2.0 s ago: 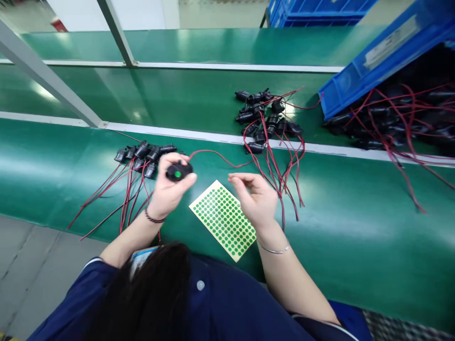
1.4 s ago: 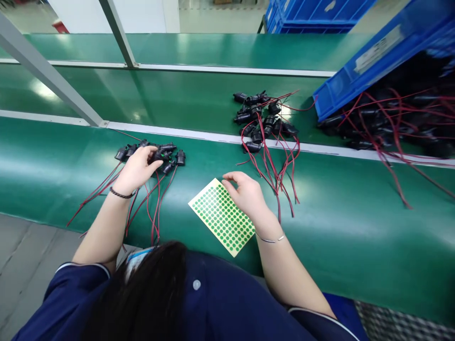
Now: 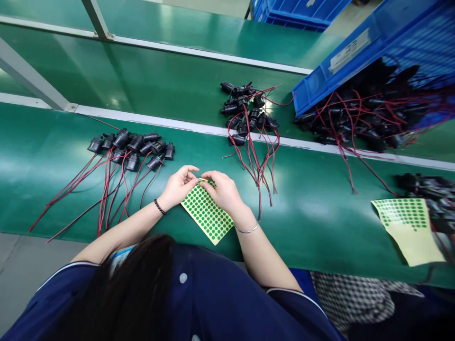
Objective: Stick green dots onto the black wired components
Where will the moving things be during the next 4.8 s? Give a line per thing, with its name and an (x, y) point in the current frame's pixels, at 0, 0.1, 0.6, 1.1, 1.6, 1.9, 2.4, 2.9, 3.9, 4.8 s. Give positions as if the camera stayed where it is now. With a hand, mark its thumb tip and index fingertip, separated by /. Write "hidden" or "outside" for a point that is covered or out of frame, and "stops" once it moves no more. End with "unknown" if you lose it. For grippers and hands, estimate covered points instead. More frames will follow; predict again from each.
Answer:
black component with red wires: (238, 139) (238, 139) (238, 139) (238, 139) (238, 139) (238, 139) (246, 134) (186, 167) (182, 179) (185, 179)
left hand: (198, 180)/(200, 173) (199, 181)/(202, 171) (198, 180)/(201, 177) (198, 180)/(200, 174) (196, 177)/(197, 178) (194, 176)/(196, 177) (194, 179)/(197, 174) (193, 173)/(187, 162) (195, 180)/(184, 174) (195, 184)/(187, 175)
right hand: (201, 182)/(200, 179) (201, 182)/(200, 177) (200, 182)/(199, 177) (200, 182)/(199, 178) (199, 181)/(197, 180) (214, 164)/(212, 164) (243, 142)/(247, 122) (191, 174)/(202, 146) (196, 177)/(197, 180) (199, 179)/(200, 183)

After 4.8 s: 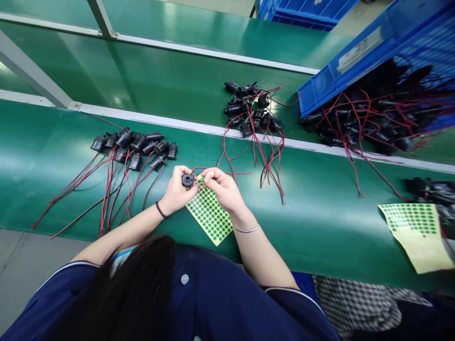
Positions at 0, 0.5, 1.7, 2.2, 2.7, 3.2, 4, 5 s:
right hand: (202, 179)/(203, 183) (197, 184)/(199, 187) stops

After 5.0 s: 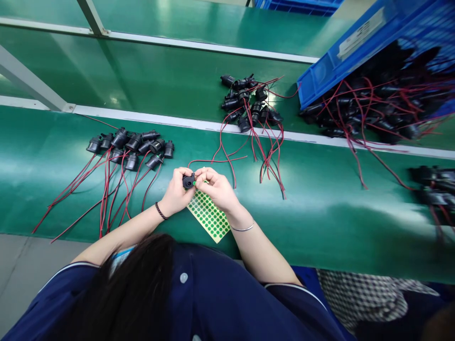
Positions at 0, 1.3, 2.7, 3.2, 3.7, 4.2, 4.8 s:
black component with red wires: (188, 182) (190, 183) (190, 174) (195, 174) stops
left hand: (194, 185)/(190, 176) (194, 187)/(192, 179) (196, 178)/(189, 168) (185, 168)/(188, 166) (188, 169)/(187, 167) stops
right hand: (194, 184)/(197, 187) (194, 187)/(198, 185) (190, 187)/(191, 171) stops

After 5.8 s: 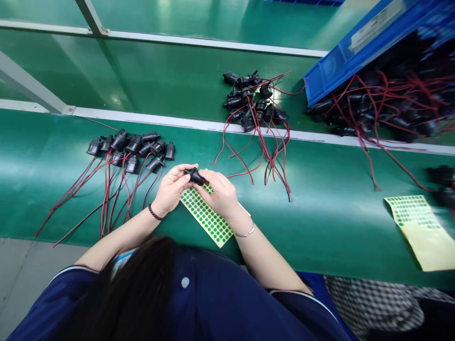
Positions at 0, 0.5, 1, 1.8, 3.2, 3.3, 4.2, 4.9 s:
black component with red wires: (247, 124) (247, 124) (247, 124) (247, 124) (247, 124) (247, 124) (179, 139) (174, 163)
bunch of black wired components: (132, 149) (132, 149) (132, 149) (132, 149) (128, 143) (125, 133) (131, 125) (131, 125)
left hand: (191, 175)/(191, 168) (192, 176)/(193, 165) (198, 185)/(194, 164) (198, 189)/(207, 177) (143, 159)/(112, 135) (142, 150)/(111, 126) (183, 149)/(185, 130) (178, 168)/(173, 162)
right hand: (196, 185)/(194, 173) (196, 185)/(195, 172) (198, 185)/(197, 171) (203, 187)/(201, 177) (143, 171)/(140, 145) (144, 163)/(140, 137) (188, 138)/(199, 148) (195, 192)/(193, 180)

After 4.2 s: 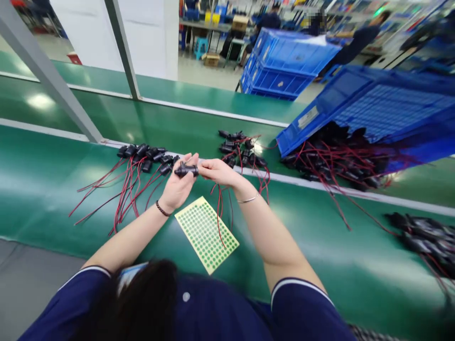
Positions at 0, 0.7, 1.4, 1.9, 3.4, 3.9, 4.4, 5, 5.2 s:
black component with red wires: (186, 170) (178, 189) (183, 199) (182, 201) (186, 209) stops
left hand: (193, 174)/(194, 164) (183, 192)/(179, 187) (188, 202)/(185, 197) (192, 203)/(186, 199) (190, 209)/(191, 207) stops
right hand: (195, 169)/(201, 177) (194, 217)/(193, 206) (196, 209)/(196, 207) (198, 207)/(197, 210) (192, 207)/(195, 211) (192, 210)/(194, 211) (190, 209)/(193, 207) stops

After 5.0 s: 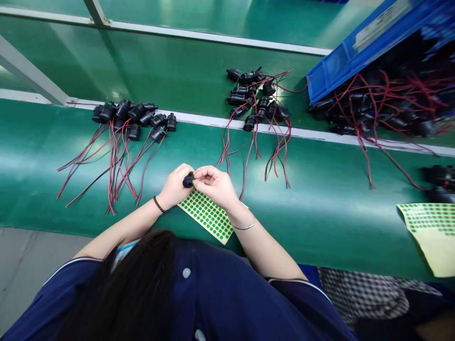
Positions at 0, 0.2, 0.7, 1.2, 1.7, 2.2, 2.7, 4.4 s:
black component with red wires: (188, 180) (187, 179) (187, 179) (186, 179) (187, 180) (185, 178) (185, 178) (94, 119)
left hand: (191, 182)/(193, 179) (192, 182)/(193, 179) (195, 182)/(193, 179) (195, 183)/(192, 179) (196, 184)/(193, 180) (199, 183)/(192, 178) (198, 184)/(192, 179) (101, 135)/(82, 113)
right hand: (190, 182)/(195, 178) (191, 182)/(195, 178) (192, 180)/(193, 180) (191, 177)/(194, 179) (191, 176)/(196, 178) (192, 175)/(195, 178) (192, 174)/(194, 178) (246, 125)/(254, 126)

